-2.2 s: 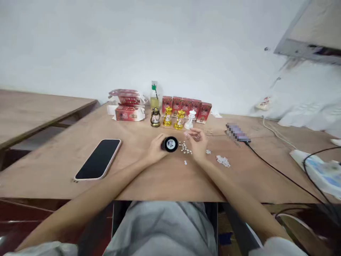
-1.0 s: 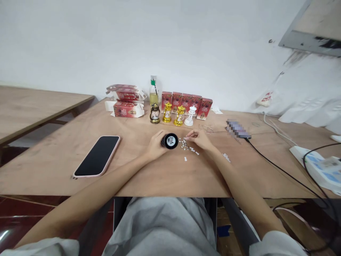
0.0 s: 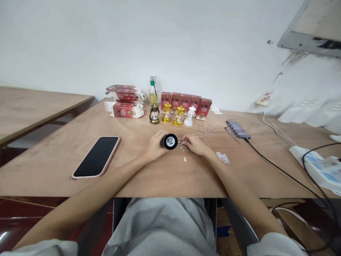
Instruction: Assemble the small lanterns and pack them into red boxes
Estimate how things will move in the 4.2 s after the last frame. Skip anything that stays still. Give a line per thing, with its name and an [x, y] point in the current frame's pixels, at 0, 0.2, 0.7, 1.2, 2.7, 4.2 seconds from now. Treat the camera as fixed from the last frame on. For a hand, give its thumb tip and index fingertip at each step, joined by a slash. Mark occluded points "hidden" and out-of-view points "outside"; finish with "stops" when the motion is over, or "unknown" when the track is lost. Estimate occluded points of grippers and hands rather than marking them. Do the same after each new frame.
single silver button battery: hidden hidden hidden hidden [185, 147] [186, 133]
right hand: [182, 143]/[181, 143] [182, 142]/[183, 144] [185, 131]/[188, 133] [185, 131]/[186, 126] [184, 148]/[189, 148] [188, 133]/[189, 131]

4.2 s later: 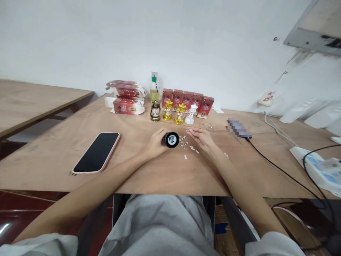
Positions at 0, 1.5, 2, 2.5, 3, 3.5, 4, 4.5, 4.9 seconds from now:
black mini lantern: [170, 139] [170, 141] [170, 142] [171, 144] [169, 139] [167, 134] [169, 138] stops
single silver button battery: [187, 131] [173, 140] [174, 141] [173, 143] hidden hidden hidden hidden hidden
white battery cover: hidden [208, 147] [208, 147] [208, 147] [207, 147] [206, 148] [205, 148] [200, 143] [192, 142]
left hand: [174, 143]/[173, 136] [174, 143]/[175, 136] [172, 144]/[174, 137] [172, 145]/[173, 139] [173, 142]/[171, 127] [171, 138]/[164, 127] [169, 141]/[168, 130] [169, 143]/[170, 131] [169, 143]/[171, 132]
right hand: [189, 131]/[190, 129] [177, 140]/[174, 142] [173, 140]/[177, 140] [173, 144]/[175, 138] [186, 130]/[184, 130] [205, 151]/[205, 145] [207, 154]/[205, 147] [199, 146]/[201, 146] [193, 141]/[195, 143]

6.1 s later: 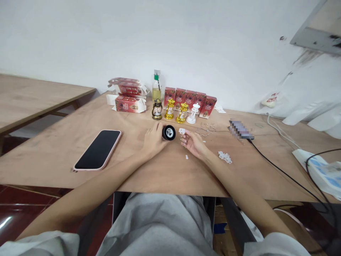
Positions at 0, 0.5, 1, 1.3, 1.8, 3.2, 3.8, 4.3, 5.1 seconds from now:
black mini lantern: [168, 132] [169, 135] [169, 134] [169, 134] [169, 134] [171, 139] stops
white battery cover: [182, 132] [174, 138] [173, 136] [172, 135] [172, 135] [174, 140] [175, 138] [176, 141] hidden
left hand: [169, 137]/[166, 128] [169, 138]/[168, 130] [169, 138]/[167, 129] [170, 139]/[167, 129] [170, 138]/[168, 130] [172, 141]/[173, 133] [175, 142]/[171, 134] [172, 141]/[173, 132] [171, 140]/[172, 130]
right hand: [184, 131]/[185, 135] [176, 136]/[177, 140] [176, 140]/[174, 137] [175, 140]/[173, 140] [175, 142]/[174, 142] [175, 141]/[181, 136] [179, 140]/[175, 141] [174, 143]/[178, 130] [170, 147]/[177, 139]

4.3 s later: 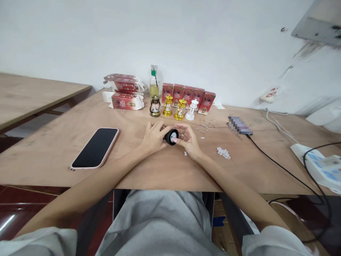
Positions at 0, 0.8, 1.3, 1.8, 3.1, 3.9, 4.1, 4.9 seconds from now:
black mini lantern: [170, 137] [170, 135] [170, 132] [165, 127] stops
left hand: [171, 138]/[171, 129] [169, 137]/[170, 126] [172, 134]/[168, 122] [168, 131]/[164, 122] stops
right hand: [172, 140]/[176, 127] [168, 144]/[175, 135] [170, 142]/[177, 133] [182, 136]/[186, 128] [186, 156]/[189, 136] [175, 138]/[180, 125] [174, 139]/[176, 128] [173, 201]/[166, 161]

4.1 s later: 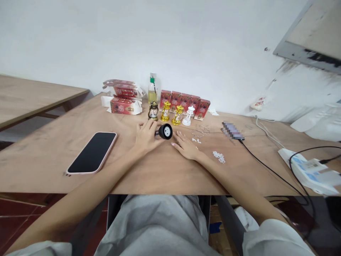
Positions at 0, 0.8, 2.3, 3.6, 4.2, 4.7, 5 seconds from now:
bunch of silver button batteries: hidden hidden hidden [175, 216] [170, 206] hidden hidden
left hand: [166, 136]/[162, 127] [166, 137]/[162, 127] [175, 185]/[184, 186] [185, 195]/[194, 199] [189, 193]/[170, 206] [196, 148]/[191, 152] [195, 148]/[190, 148]
right hand: [172, 144]/[173, 134] [171, 206]/[165, 166] [171, 205]/[166, 170] [191, 235]/[181, 206] [212, 199]/[202, 189] [201, 143]/[196, 149] [199, 142]/[195, 148]

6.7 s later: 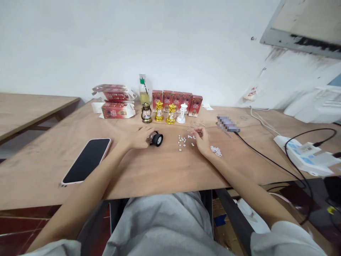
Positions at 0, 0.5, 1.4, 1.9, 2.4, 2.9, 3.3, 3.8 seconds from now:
right hand: [194, 131]/[194, 131] [197, 132]/[198, 130] [190, 144]/[192, 144] [190, 144]/[192, 143] [190, 144]/[194, 143] [191, 144]/[193, 143] [195, 136]/[195, 138] [196, 139]/[192, 135]

